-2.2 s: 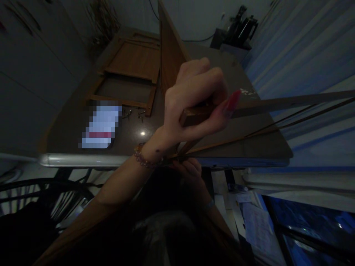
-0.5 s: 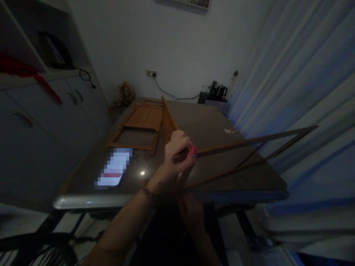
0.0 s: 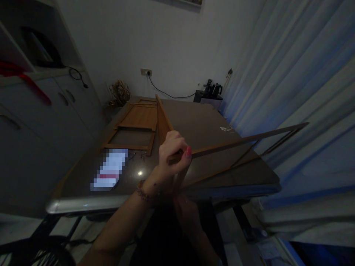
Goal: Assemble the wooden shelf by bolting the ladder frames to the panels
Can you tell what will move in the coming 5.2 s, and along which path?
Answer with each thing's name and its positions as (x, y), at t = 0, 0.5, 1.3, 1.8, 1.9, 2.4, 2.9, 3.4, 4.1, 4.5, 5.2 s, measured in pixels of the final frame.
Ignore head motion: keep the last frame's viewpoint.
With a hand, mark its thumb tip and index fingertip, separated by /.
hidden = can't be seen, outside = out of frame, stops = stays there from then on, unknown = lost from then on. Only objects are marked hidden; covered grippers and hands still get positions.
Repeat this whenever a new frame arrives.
wooden ladder frame: (244, 154) (241, 154) (238, 154) (235, 153) (235, 154) (231, 151) (230, 152) (241, 155) (250, 159) stops
right hand: (177, 199)/(172, 202) (175, 199)/(167, 207) (175, 199)/(166, 206) (175, 197)/(165, 211) (175, 198)/(165, 211) (176, 196)/(165, 210) (175, 193)/(167, 208) (174, 193)/(167, 206) (172, 197)/(164, 202) (171, 195)/(163, 199) (172, 197)/(163, 208)

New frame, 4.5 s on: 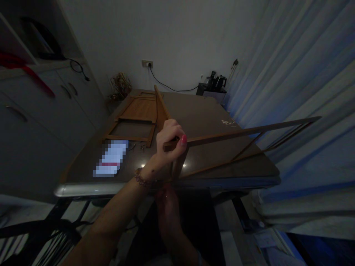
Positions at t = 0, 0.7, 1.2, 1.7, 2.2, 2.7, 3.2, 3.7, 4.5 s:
wooden ladder frame: (246, 147) (245, 145) (245, 143) (244, 144) (234, 140) (223, 137) (220, 139) (222, 139) (218, 137)
wooden shelf panel: (161, 112) (162, 113) (162, 111) (159, 109) (155, 110) (153, 112) (151, 114) stops
metal hex key: hidden hidden hidden (201, 166) (185, 153) (188, 154) (185, 150) (187, 151) (189, 152)
left hand: (186, 137)/(181, 144) (187, 138)/(181, 144) (185, 143)/(181, 145) (165, 155)/(184, 142) (169, 149)/(181, 144) stops
right hand: (169, 184)/(162, 188) (170, 186)/(161, 196) (198, 186)/(187, 201) (197, 172)/(190, 184) (183, 156)/(184, 164) (187, 154)/(191, 164) (182, 152)/(163, 175) (178, 153)/(179, 163) (189, 164)/(180, 160)

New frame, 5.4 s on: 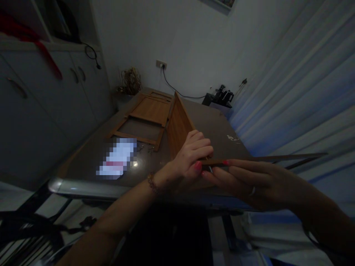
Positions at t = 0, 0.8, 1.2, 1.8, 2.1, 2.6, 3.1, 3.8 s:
wooden ladder frame: (265, 160) (264, 167) (264, 168) (263, 169) (260, 171) (262, 170) (265, 170) (262, 167)
metal hex key: (211, 170) (212, 171) (213, 172) (212, 170) (201, 179) (210, 171) (209, 171) hidden
right hand: (232, 184)/(211, 180) (207, 170)/(200, 169) (212, 170)/(228, 167) (216, 170)/(223, 158) (205, 174)/(213, 175) (205, 182)/(202, 176) (209, 182)/(201, 178) unknown

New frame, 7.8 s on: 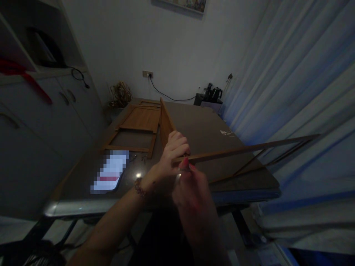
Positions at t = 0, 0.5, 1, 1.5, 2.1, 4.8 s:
wooden ladder frame: (249, 163) (246, 163) (249, 162) (247, 157) (232, 153) hidden
wooden shelf panel: (166, 126) (166, 126) (166, 126) (167, 122) (160, 119) (159, 130)
metal hex key: (200, 177) (206, 182) hidden hidden hidden hidden

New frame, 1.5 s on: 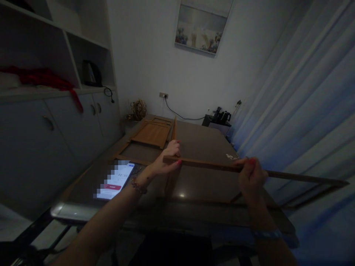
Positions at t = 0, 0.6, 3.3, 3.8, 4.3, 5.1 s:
wooden ladder frame: (247, 188) (232, 180) hidden hidden (232, 184) (232, 184)
wooden shelf panel: (174, 140) (168, 137) (165, 147) stops
wooden shelf panel: (153, 134) (153, 134) hidden (144, 128) (122, 94) outside
left hand: (181, 162)/(176, 162) (167, 155)/(168, 155) unknown
right hand: (247, 160)/(237, 162) (232, 156)/(227, 161) unknown

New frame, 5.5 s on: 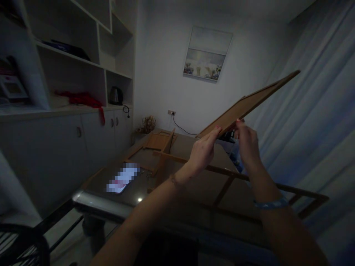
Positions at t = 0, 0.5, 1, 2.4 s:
wooden shelf panel: (244, 107) (229, 128) (226, 148) (221, 164)
left hand: (211, 141)/(222, 128) (223, 149)/(228, 136) (226, 163)/(219, 163) (230, 171)/(229, 167)
right hand: (237, 119)/(233, 134) (231, 129)/(228, 139) (234, 140)/(234, 149) (221, 154)/(223, 160)

